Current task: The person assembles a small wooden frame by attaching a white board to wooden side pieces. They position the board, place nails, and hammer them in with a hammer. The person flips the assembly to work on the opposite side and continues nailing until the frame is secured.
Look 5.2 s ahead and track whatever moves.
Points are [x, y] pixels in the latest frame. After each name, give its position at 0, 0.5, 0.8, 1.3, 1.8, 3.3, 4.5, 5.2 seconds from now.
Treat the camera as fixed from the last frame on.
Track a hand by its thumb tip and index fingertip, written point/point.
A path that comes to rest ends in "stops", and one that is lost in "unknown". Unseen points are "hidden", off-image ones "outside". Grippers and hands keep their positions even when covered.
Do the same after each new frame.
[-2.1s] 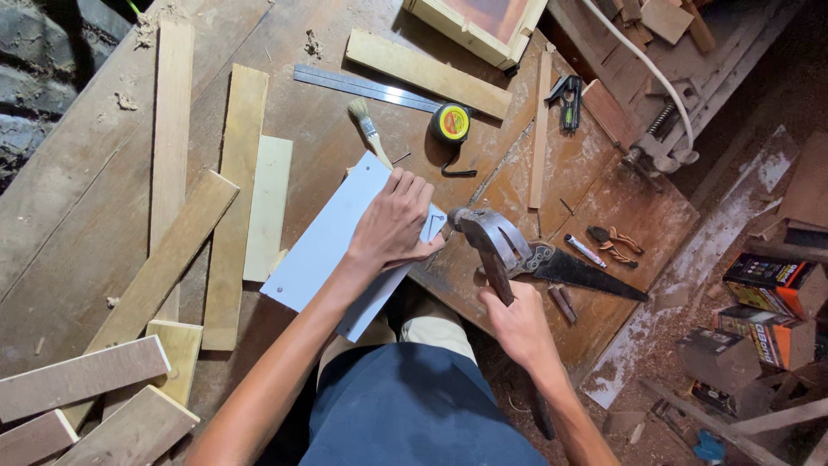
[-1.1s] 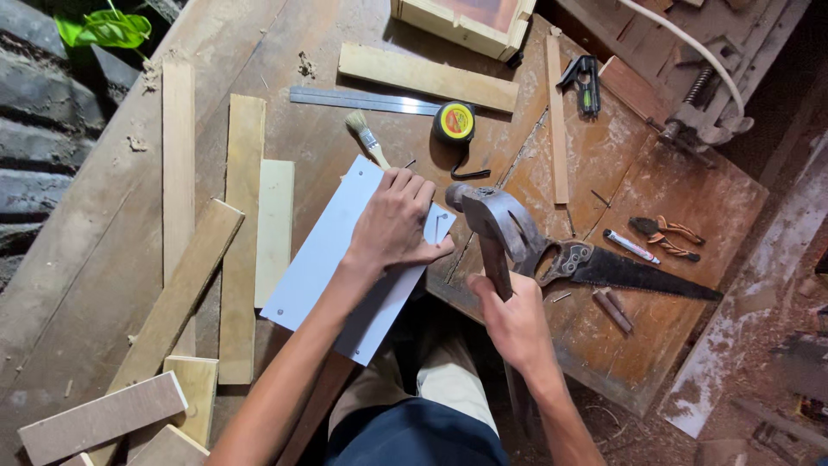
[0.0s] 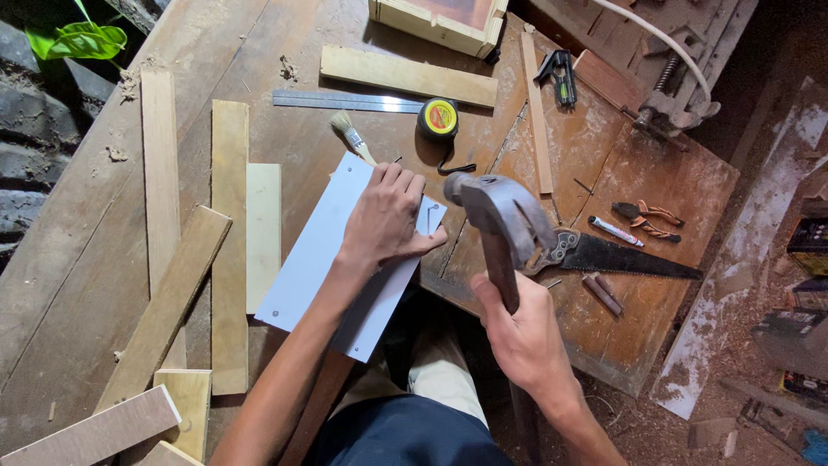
white board with wooden legs: [349, 256] [347, 258] [345, 256] [348, 254] [353, 250] [359, 254] [362, 245] [341, 239]
claw hammer with dark wooden handle: [502, 272] [497, 269] [489, 271] [501, 269] [524, 279] [524, 269] [548, 234] [574, 237]
left hand: [444, 234]/[409, 197] [444, 230]/[409, 194] [447, 232]/[407, 194] [445, 233]/[407, 195] [443, 223]/[409, 190] [449, 233]/[409, 154] [444, 232]/[382, 158] [444, 213]/[431, 242]
right hand: [477, 279]/[484, 304] [476, 273]/[488, 304] [470, 281]/[481, 304] [480, 276]/[492, 303] [504, 289]/[515, 317] [509, 271]/[510, 280] [548, 260]/[552, 270] [571, 257]/[575, 271]

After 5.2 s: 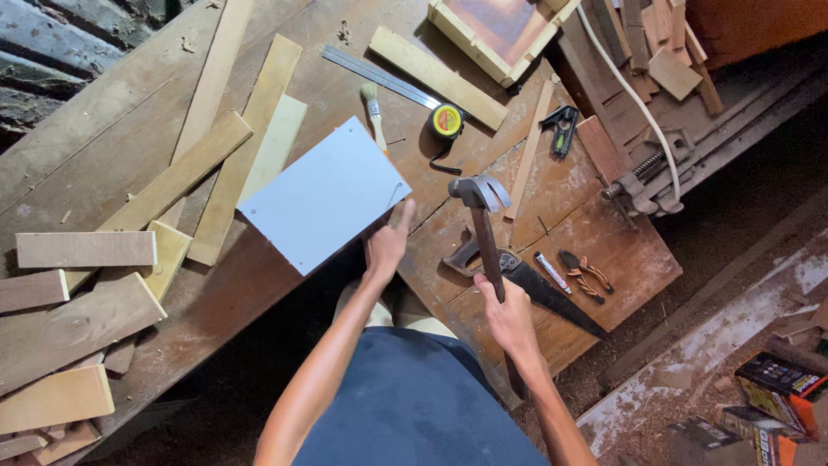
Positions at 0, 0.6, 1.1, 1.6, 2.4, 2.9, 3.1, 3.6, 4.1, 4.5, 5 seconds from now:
white board with wooden legs: [326, 195] [317, 192] [323, 195] [319, 196] [323, 196] [320, 195] [320, 196] [324, 197] [334, 199] [349, 188] [357, 173]
claw hammer with dark wooden handle: [492, 265] [504, 274] [494, 262] [434, 176] [432, 176] [428, 176] [427, 175] [431, 176] [470, 200] [495, 238] [477, 246]
left hand: [411, 209]/[397, 229] [404, 190]/[390, 190] [407, 191]/[394, 191] [402, 208]/[395, 198] [404, 211]/[398, 201] [401, 211]/[398, 201] [400, 212]/[398, 205] [406, 208]/[404, 199] [422, 202]/[406, 205] [422, 204]/[393, 152] [423, 194]/[414, 150]
right hand: [480, 279]/[483, 293] [493, 282]/[495, 294] [477, 268]/[487, 286] [407, 184]/[413, 184] [408, 186]/[412, 191] [407, 187]/[408, 188] [407, 186]/[410, 189] [408, 184]/[412, 189] [449, 208]/[453, 215] [486, 240]/[485, 245] [469, 250]/[469, 261]

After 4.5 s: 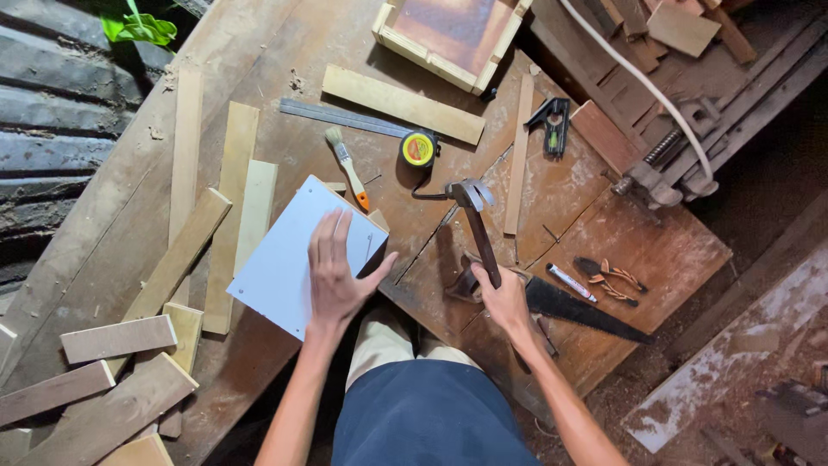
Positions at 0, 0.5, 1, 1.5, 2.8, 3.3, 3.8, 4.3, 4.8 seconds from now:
white board with wooden legs: [308, 259] [320, 235] [313, 239] [312, 244] [322, 233] [326, 232] stops
claw hammer with dark wooden handle: [488, 259] [470, 269] [472, 255] [469, 268] [448, 266] [472, 265] [467, 264] [475, 265] [483, 262]
left hand: [391, 254]/[346, 212] [395, 236]/[376, 195] [386, 241]/[372, 200] [397, 245]/[360, 180] [399, 226]/[367, 176] stops
right hand: [476, 264]/[479, 266] [460, 278]/[464, 287] [462, 268]/[468, 280] [462, 283]/[465, 284] [440, 281]/[460, 293] [467, 271]/[482, 295] [465, 272]/[482, 281] [463, 269]/[480, 286] [466, 273]/[487, 297]

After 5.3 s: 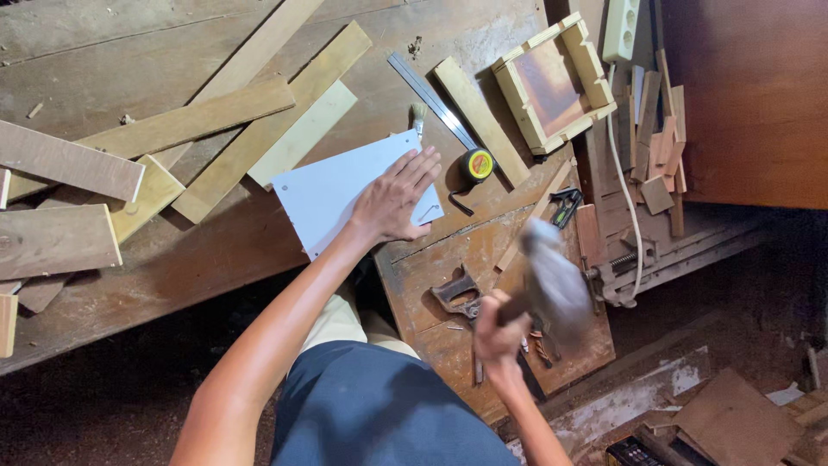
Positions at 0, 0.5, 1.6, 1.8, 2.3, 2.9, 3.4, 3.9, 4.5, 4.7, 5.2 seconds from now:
white board with wooden legs: [356, 194] [357, 197] [356, 196] [359, 192] [359, 191] [360, 193] [359, 190] [368, 190] [383, 235] [382, 241] [401, 230]
claw hammer with dark wooden handle: [520, 303] [551, 332] [503, 282] [491, 266] [470, 274] [497, 271] [464, 283] [502, 272] [488, 293] stops
left hand: [428, 227]/[436, 163] [431, 232]/[436, 164] [430, 230]/[432, 159] [430, 229]/[435, 157] [428, 230]/[433, 159] [436, 232]/[431, 165] [431, 233]/[431, 163] [412, 237]/[420, 144] [416, 212]/[417, 163] [416, 217]/[421, 181] [359, 160]/[360, 168]
right hand: [483, 287]/[486, 314] [505, 300]/[494, 314] [476, 281]/[484, 307] [479, 286]/[484, 310] [464, 292]/[472, 315] [484, 288]/[487, 311] [462, 294]/[471, 315] [494, 284]/[498, 291] [511, 274]/[525, 264] [459, 256]/[495, 219] [470, 235]/[480, 220]

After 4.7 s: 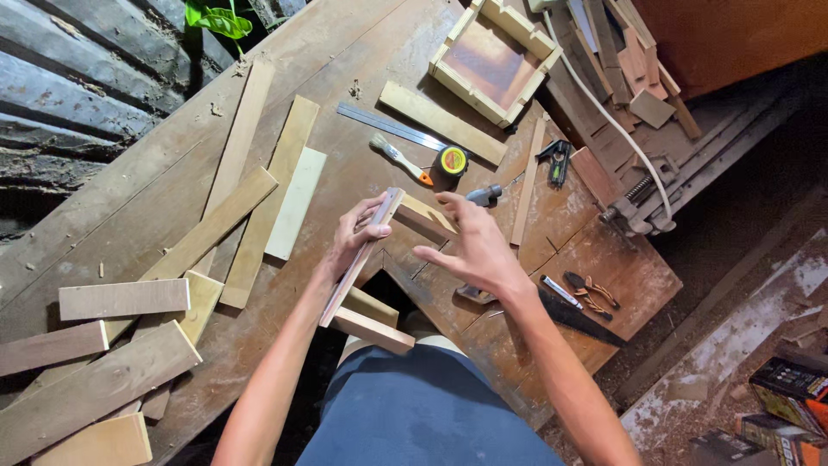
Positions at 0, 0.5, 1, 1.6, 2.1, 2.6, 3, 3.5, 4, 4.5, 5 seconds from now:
white board with wooden legs: [370, 264] [376, 248] [375, 237] [393, 238] [384, 238] [383, 238] [380, 246] [380, 264] [378, 285] stops
left hand: [383, 232]/[384, 197] [312, 209]/[331, 212] [286, 274]/[320, 260] [324, 261]/[340, 259] [325, 252]/[330, 238] [323, 212]/[317, 227] [320, 214]/[317, 229] [315, 218]/[308, 229] [306, 217]/[321, 224] [300, 219]/[315, 230] [301, 224]/[316, 245]
right hand: [423, 250]/[446, 201] [434, 224]/[444, 206] [422, 260]/[437, 231] [438, 263]/[439, 241] [423, 264]/[427, 237] [425, 206]/[431, 211] [423, 207]/[421, 215] [422, 224]/[428, 235] [431, 231]/[431, 263] [431, 228]/[433, 260] [428, 233]/[430, 253]

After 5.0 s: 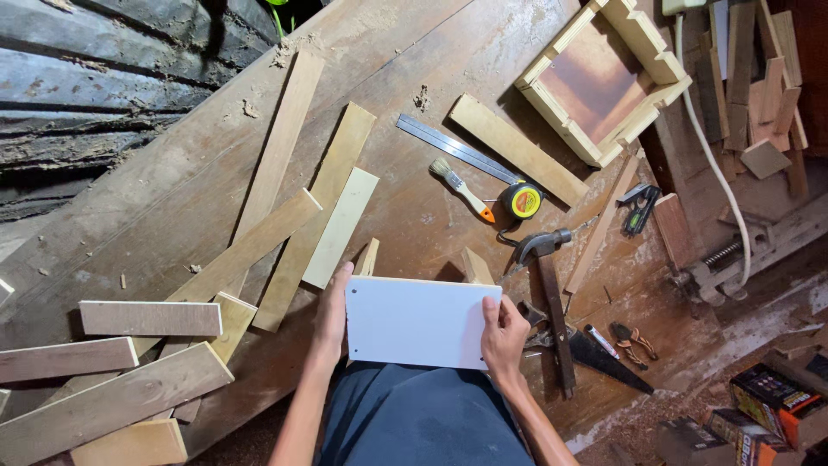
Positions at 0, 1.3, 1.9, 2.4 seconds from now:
white board with wooden legs: [420, 321] [415, 271] [397, 264] [372, 266]
left hand: [344, 265]/[357, 279] [386, 344]/[367, 331] [438, 334]/[456, 313] [420, 338]/[429, 316]
right hand: [485, 296]/[480, 307] [491, 341]/[497, 332] [496, 364]/[499, 358] [519, 347]/[520, 343]

